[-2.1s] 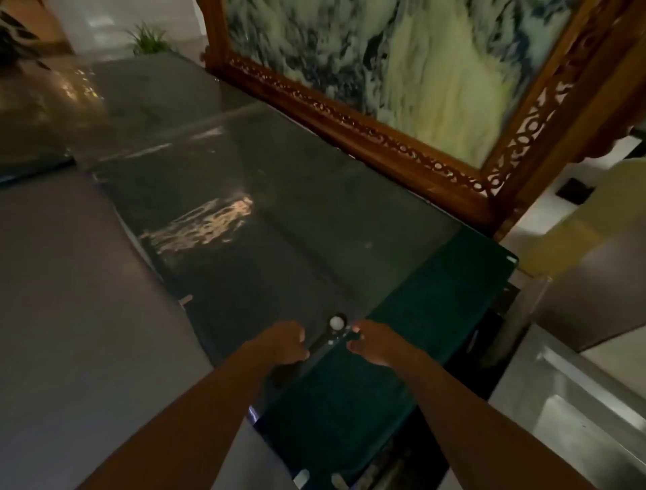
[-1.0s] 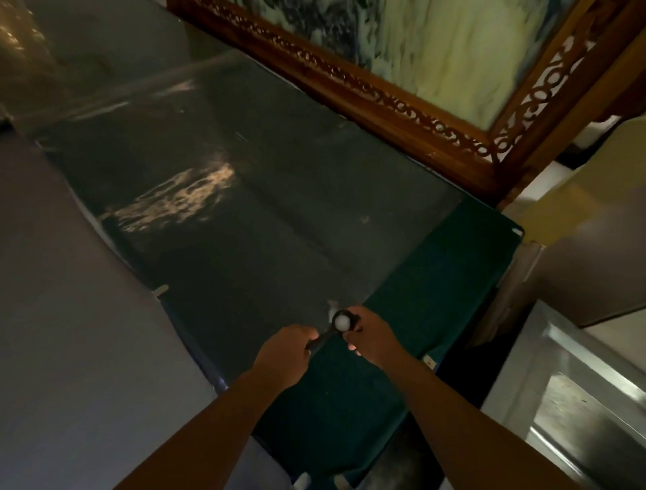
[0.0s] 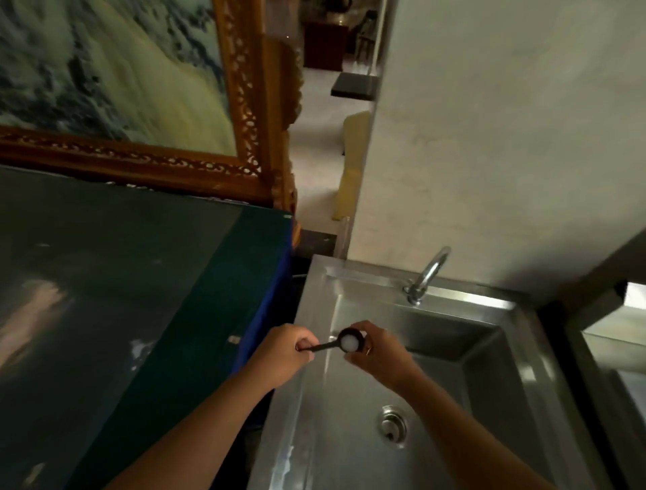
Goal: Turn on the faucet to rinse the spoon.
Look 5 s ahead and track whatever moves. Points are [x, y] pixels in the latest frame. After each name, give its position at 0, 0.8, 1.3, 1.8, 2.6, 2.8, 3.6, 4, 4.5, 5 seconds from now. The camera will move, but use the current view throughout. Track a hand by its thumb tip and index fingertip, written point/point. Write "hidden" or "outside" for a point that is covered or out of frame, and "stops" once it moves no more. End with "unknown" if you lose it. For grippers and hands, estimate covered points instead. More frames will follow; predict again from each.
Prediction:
dark long-handled measuring spoon: [312, 349] [411, 338] [385, 332] [379, 327] [377, 329] [376, 328] [376, 326] [381, 318] [401, 310] [402, 311]
chrome faucet handle: [411, 291] [411, 291] [411, 291] [411, 290] [409, 286] [408, 284] [410, 277] stops
left hand: [309, 357]/[318, 350] [424, 342]/[432, 339] [393, 332]/[394, 330] [386, 326]/[390, 325] [383, 328]/[384, 325] [383, 327]/[385, 324] [382, 324]/[386, 323] [385, 318]/[390, 316] [411, 298]/[409, 314] [411, 300]/[413, 309]
right hand: [346, 358]/[348, 335] [437, 352]/[436, 331] [415, 315]/[415, 310] [401, 310]/[403, 286] [410, 306]/[407, 281] [409, 304]/[406, 283] [406, 307]/[405, 293] [410, 306]/[399, 311] [413, 303]/[404, 300] [410, 310]/[405, 301]

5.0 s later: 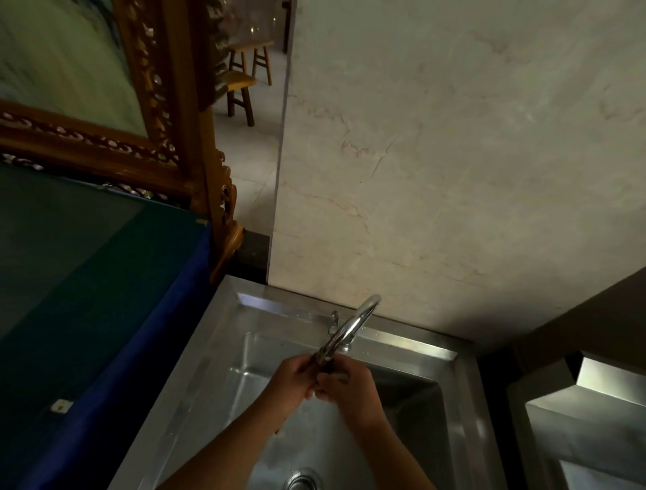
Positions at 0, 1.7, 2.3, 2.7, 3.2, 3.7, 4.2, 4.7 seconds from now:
dark long-handled measuring spoon: [311, 378] [304, 372] [308, 374] [353, 379] [320, 388] [365, 380] [312, 393] [317, 372]
left hand: [326, 361]/[327, 372] [302, 366]/[307, 367] [298, 359]/[308, 358] [315, 384]/[327, 377] [301, 360]/[313, 361] [325, 379]/[333, 375] [302, 372]/[311, 370] [308, 371]/[307, 354]
right hand: [320, 378]/[316, 365] [309, 370]/[306, 373] [309, 377]/[306, 386] [333, 378]/[343, 379] [309, 383]/[308, 404] [344, 373]/[354, 376] [310, 393]/[298, 410] [308, 368]/[301, 365]

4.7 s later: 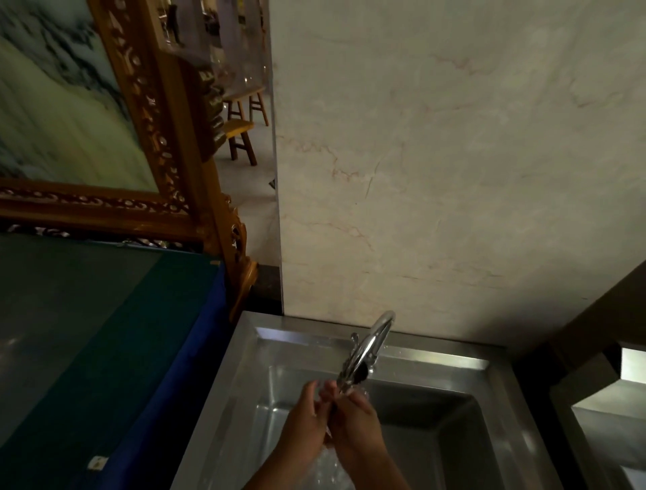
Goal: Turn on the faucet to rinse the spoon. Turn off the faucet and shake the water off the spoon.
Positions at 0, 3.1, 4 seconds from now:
dark long-handled measuring spoon: [341, 398] [320, 430] outside
chrome faucet handle: [355, 341] [356, 358] [380, 425]
left hand: [332, 398]/[329, 381] [321, 430]/[328, 441] outside
right hand: [331, 396]/[324, 393] [350, 358]/[353, 354] outside

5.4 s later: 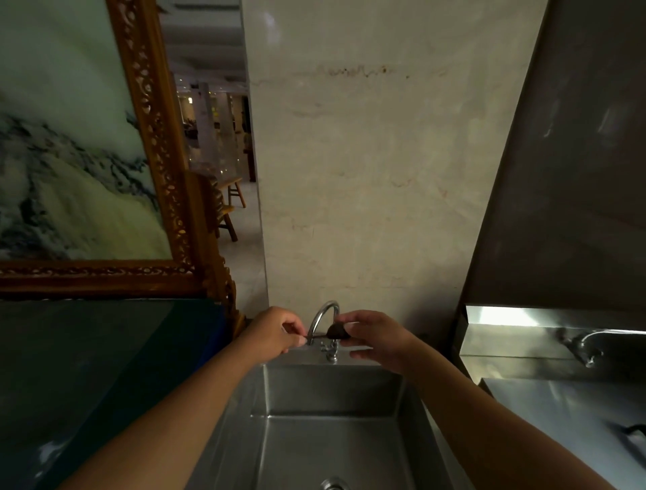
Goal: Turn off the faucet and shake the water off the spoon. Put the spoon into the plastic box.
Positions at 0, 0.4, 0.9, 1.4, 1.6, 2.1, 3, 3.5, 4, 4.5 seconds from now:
dark long-handled measuring spoon: [303, 337] [303, 343] [317, 350] [327, 348] [322, 340] [317, 346] outside hidden hidden hidden
left hand: [305, 341]/[306, 339] [303, 346]/[305, 343] [325, 348]/[330, 340] [324, 328]/[328, 328] [308, 323]/[311, 321] [300, 340]/[301, 340] outside unknown
right hand: [347, 328]/[335, 322] [343, 334]/[333, 327] [353, 319]/[346, 319] [331, 333]/[339, 320] [327, 361]/[334, 338] [338, 355]/[332, 349] outside unknown

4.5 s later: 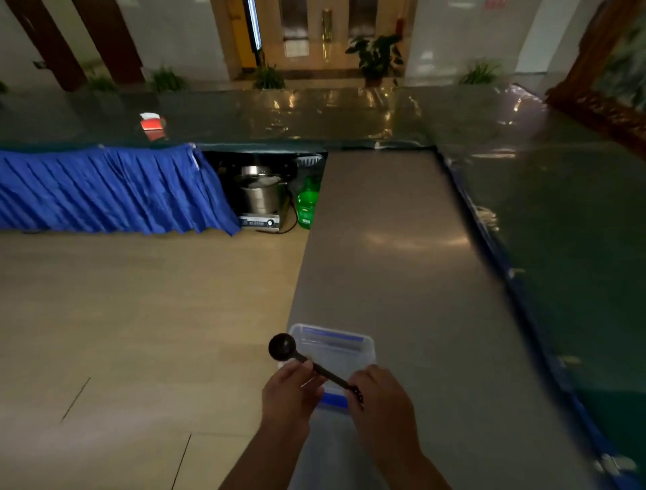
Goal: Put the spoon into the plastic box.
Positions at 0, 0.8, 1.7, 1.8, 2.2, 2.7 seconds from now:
dark long-handled measuring spoon: [322, 371] [322, 355] stops
left hand: [312, 365]/[315, 363] [311, 344]/[319, 350] stops
right hand: [349, 400]/[351, 400] [342, 381]/[344, 378] [336, 372]/[337, 368] [335, 373]/[337, 368] [337, 373]/[339, 363] [338, 374]/[340, 371]

